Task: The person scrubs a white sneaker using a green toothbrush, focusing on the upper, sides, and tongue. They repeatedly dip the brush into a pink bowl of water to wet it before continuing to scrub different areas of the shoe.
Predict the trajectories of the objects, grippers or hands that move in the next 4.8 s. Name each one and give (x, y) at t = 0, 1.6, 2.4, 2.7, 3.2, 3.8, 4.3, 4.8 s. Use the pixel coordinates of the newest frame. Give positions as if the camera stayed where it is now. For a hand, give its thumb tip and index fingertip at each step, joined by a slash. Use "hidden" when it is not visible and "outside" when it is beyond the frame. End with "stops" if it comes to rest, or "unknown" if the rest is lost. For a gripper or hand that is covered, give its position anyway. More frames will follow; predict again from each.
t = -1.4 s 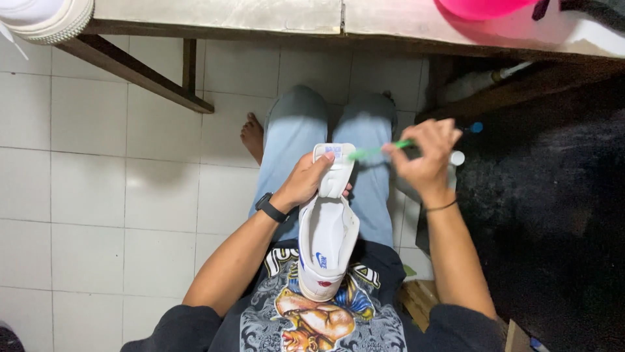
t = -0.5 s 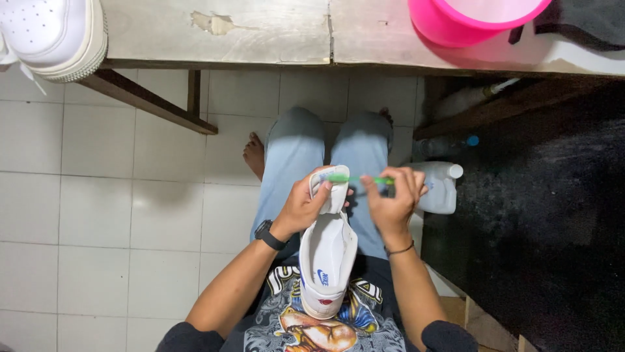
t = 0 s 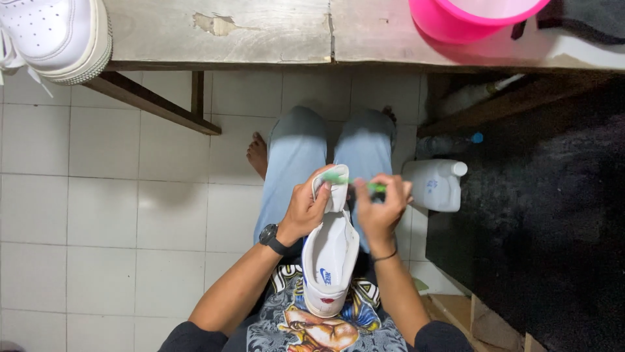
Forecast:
green toothbrush: (359, 183) outside (380, 159) (349, 192) (340, 199) (346, 173) (344, 183) (343, 186)
left hand: (324, 188)/(335, 171) (316, 176)/(347, 175) (308, 169)/(332, 169) (320, 166)/(342, 191) (332, 171)/(353, 182) stops
right hand: (356, 180)/(371, 189) outside unknown

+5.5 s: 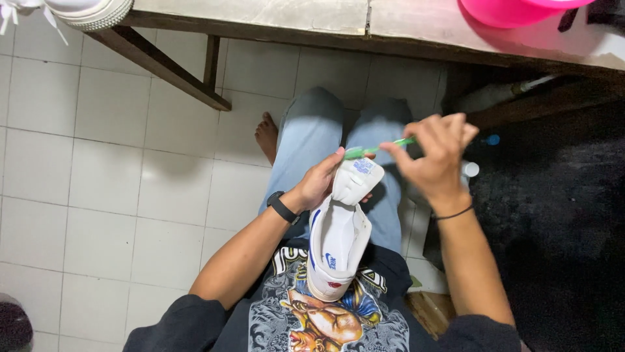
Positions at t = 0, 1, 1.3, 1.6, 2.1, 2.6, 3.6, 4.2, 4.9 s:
green toothbrush: (383, 148) (377, 158) (387, 148) (375, 166) (380, 184) (371, 188) (369, 193) (386, 179) (367, 177)
left hand: (343, 148)/(374, 156) (326, 145)/(368, 145) (324, 146)/(369, 149) (322, 145)/(370, 150) (354, 158)/(358, 168) (340, 155)/(346, 163) (338, 155)/(347, 161) (335, 157)/(350, 164) (349, 179)/(357, 166)
right hand: (376, 150)/(398, 144) (375, 154)/(399, 152) (380, 151)/(401, 149) (376, 163)/(398, 161) (385, 182)/(406, 187) (375, 184)/(397, 191) (378, 187)/(400, 191) (380, 176)/(400, 185) (369, 174)/(389, 182)

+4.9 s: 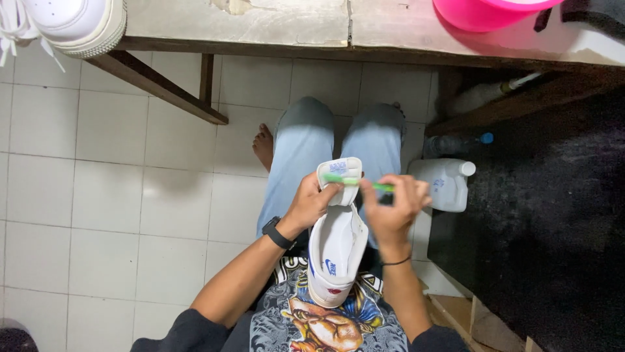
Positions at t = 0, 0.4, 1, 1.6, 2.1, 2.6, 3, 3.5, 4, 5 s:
green toothbrush: (361, 183) (370, 176) (356, 179) (380, 175) (373, 178) (366, 178) (368, 176) (378, 169) (379, 171) (370, 179)
left hand: (343, 185)/(351, 172) (340, 179)/(349, 174) (338, 181)/(348, 173) (337, 181)/(343, 161) (337, 182)/(344, 163) (337, 181)/(346, 166) (338, 179)/(347, 170) (338, 179)/(346, 166) (338, 180)/(346, 163) (340, 180)/(347, 159)
right hand: (363, 179)/(383, 187) (370, 174)/(388, 183) (358, 174)/(379, 183) (375, 173)/(392, 181) (369, 174)/(387, 182) (365, 174)/(385, 183) (369, 172)/(388, 181) (373, 169)/(393, 180) (375, 171)/(394, 181) (366, 177)/(385, 184)

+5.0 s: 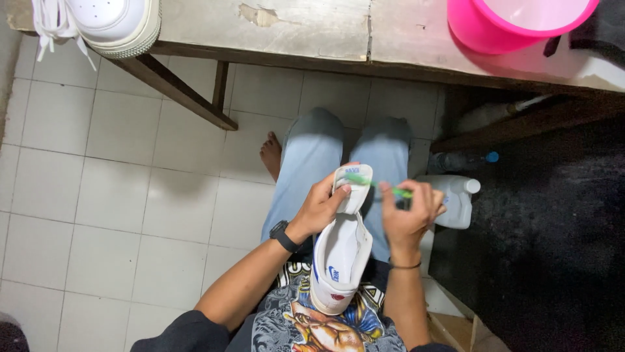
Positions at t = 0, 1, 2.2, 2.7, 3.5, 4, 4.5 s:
green toothbrush: (378, 186) (380, 175) (410, 176) (409, 172) (391, 189) (375, 204) (380, 193)
left hand: (349, 185)/(357, 165) (347, 185)/(359, 166) (344, 184)/(361, 167) (348, 186)/(361, 168) (366, 175)/(374, 177) (370, 176)/(375, 181) (363, 175)/(374, 166)
right hand: (374, 183)/(393, 191) (377, 176)/(396, 184) (406, 175)/(423, 185) (410, 174)/(424, 182) (402, 176)/(424, 181) (381, 189)/(403, 188) (390, 178)/(412, 177)

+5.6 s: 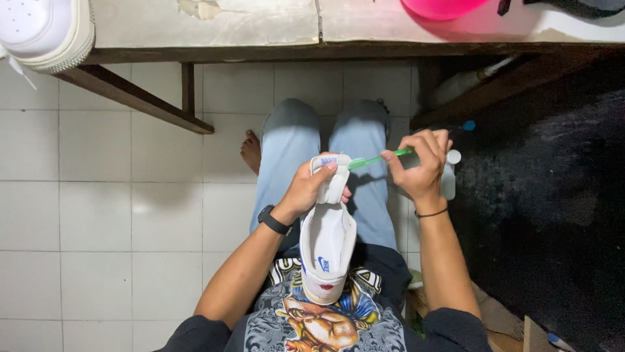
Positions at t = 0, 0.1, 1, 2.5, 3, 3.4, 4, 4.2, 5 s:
green toothbrush: (381, 157) (364, 175) (393, 153) (353, 184) (346, 185) (360, 167) (340, 175) (343, 176) (358, 164)
left hand: (337, 167)/(347, 161) (339, 168)/(347, 161) (334, 169)/(344, 162) (326, 178)/(336, 160) (324, 179)/(333, 159) (326, 176)/(337, 158) (334, 168)/(341, 151) (330, 173)/(339, 148) (339, 179)/(342, 145)
right hand: (377, 155)/(394, 157) (373, 160)/(389, 159) (387, 151)/(406, 154) (361, 172)/(373, 180) (354, 173)/(367, 180) (357, 166)/(370, 174) (343, 166)/(361, 173) (349, 164)/(366, 172) (350, 164)/(369, 166)

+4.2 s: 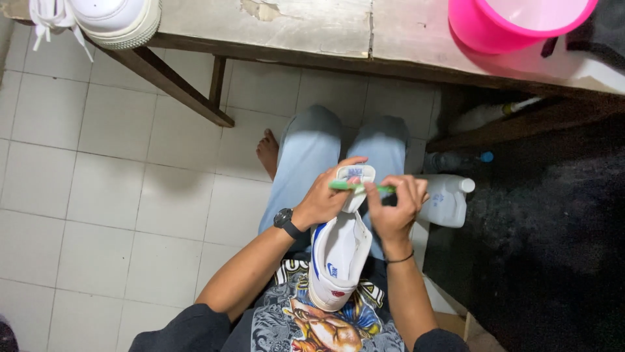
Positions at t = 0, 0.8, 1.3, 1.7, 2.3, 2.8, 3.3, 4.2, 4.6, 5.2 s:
green toothbrush: (364, 188) (380, 178) (379, 179) (377, 184) (368, 195) (362, 202) (358, 202) (371, 179) (387, 174) (376, 187)
left hand: (353, 183)/(365, 160) (360, 190)/(368, 157) (363, 199)/(367, 161) (360, 207)/(368, 175) (360, 217)/(368, 171) (356, 221)/(364, 165) (311, 198)/(367, 166) (369, 196)/(367, 181) (358, 182)/(360, 184) (357, 181)/(365, 173)
right hand: (371, 177)/(387, 186) (373, 177)/(391, 182) (375, 178)/(392, 185) (374, 180)/(393, 186) (373, 185)/(389, 190) (368, 190)/(387, 192) (364, 191)/(381, 192) (378, 170)/(396, 181) (385, 173)/(398, 185) (382, 177)/(397, 188)

